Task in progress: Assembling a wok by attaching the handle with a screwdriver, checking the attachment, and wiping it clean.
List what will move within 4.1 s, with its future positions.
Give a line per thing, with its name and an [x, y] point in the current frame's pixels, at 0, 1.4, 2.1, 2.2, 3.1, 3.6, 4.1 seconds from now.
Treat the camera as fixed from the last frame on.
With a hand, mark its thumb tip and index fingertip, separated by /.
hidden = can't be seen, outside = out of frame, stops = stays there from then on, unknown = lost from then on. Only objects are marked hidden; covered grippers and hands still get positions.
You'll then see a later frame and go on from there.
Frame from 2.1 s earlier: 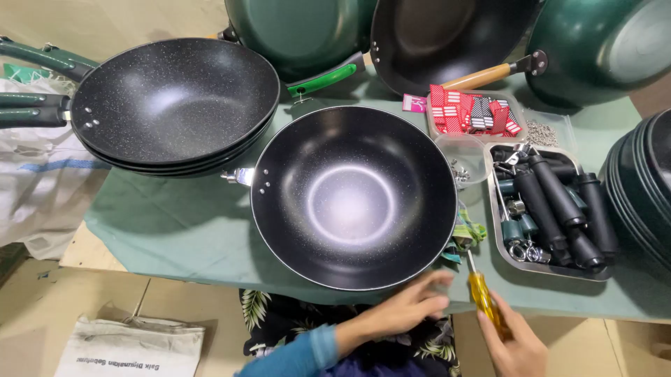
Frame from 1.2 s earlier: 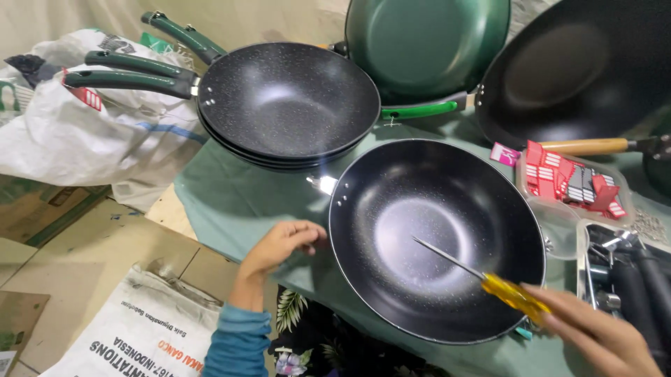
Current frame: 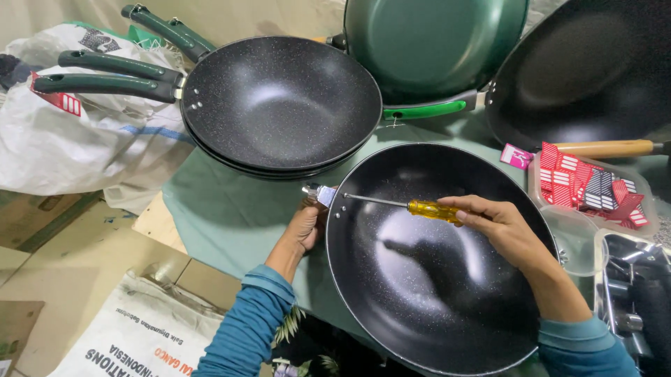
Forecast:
right hand: [459, 213]/[442, 200] [461, 219]/[456, 196] [470, 214]/[459, 201] [468, 221]/[459, 196] [470, 225]/[466, 196] [469, 223]/[466, 194] [470, 211]/[457, 203]

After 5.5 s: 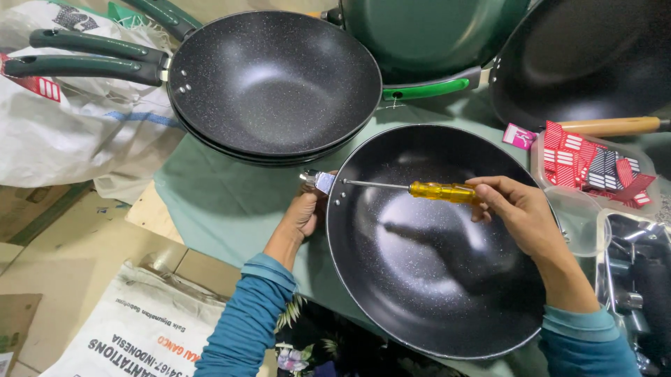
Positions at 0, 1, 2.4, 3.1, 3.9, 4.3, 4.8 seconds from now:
right hand: [480, 191]/[467, 185] [479, 192]/[468, 184] [479, 199]/[470, 183] [477, 202]/[471, 187] [474, 205]/[467, 183] [473, 206]/[468, 179] [477, 195]/[464, 181]

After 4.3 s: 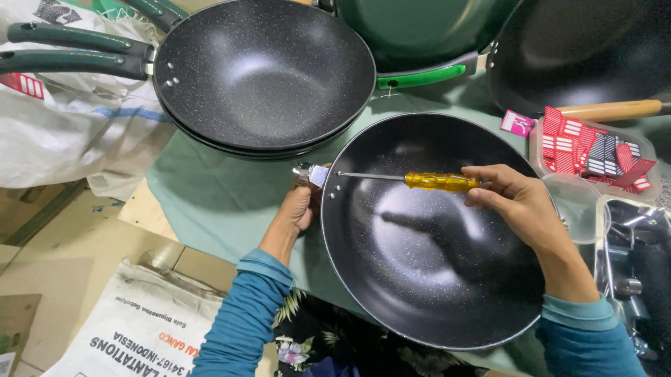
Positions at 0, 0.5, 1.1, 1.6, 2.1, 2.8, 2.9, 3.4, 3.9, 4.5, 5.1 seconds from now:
yellow-handled screwdriver: [411, 180] [411, 181] [411, 180] [412, 181] [415, 186] [417, 195] stops
left hand: [329, 182]/[332, 166] [329, 181]/[330, 166] [330, 184]/[332, 164] [330, 179]/[332, 166] [330, 188]/[333, 171] [333, 195]/[336, 184] [333, 193]/[336, 185] [334, 191]/[338, 184] [334, 193]/[338, 184] [331, 192]/[331, 188] [330, 193]/[330, 187]
right hand: [472, 196]/[466, 168] [475, 185]/[462, 171] [472, 190]/[464, 176] [472, 190]/[461, 175] [473, 201]/[467, 182] [476, 208]/[469, 189] [476, 207]/[469, 189] [478, 198]/[471, 180] [475, 207]/[468, 185] [481, 201]/[471, 194] [479, 208]/[471, 188]

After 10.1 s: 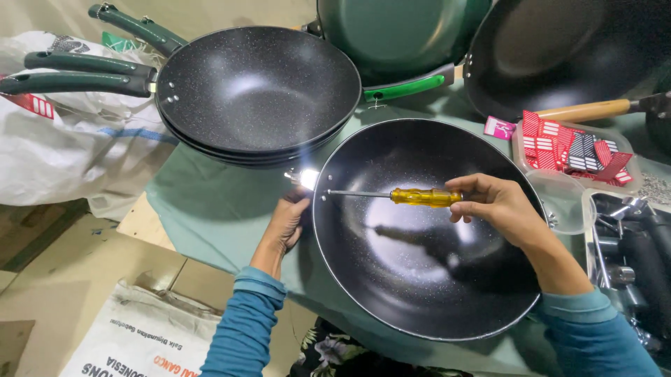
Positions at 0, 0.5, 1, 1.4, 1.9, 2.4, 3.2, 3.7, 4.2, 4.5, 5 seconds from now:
right hand: [453, 209]/[449, 186] [455, 193]/[448, 190] [458, 205]/[451, 184] [458, 196]/[451, 183] [457, 198]/[449, 182] [458, 191]/[446, 184] [457, 200]/[446, 186] [453, 209]/[443, 184] [462, 194]/[448, 182] stops

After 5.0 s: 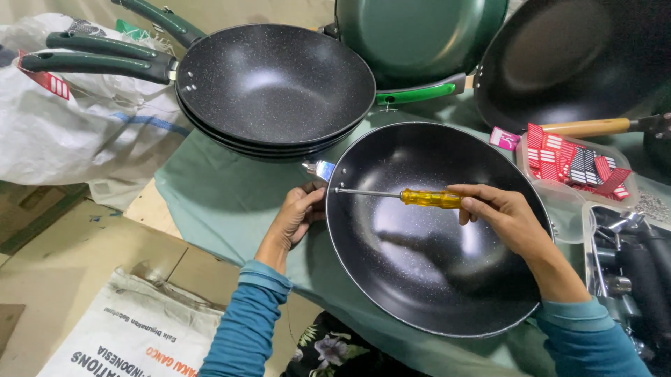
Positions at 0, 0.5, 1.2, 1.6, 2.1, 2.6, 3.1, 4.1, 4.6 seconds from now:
right hand: [464, 201]/[451, 187] [466, 202]/[458, 179] [466, 203]/[461, 182] [463, 205]/[460, 182] [461, 202]/[458, 180] [463, 200]/[458, 177] [469, 186]/[456, 181] [464, 193]/[458, 175] [458, 190]/[450, 176]

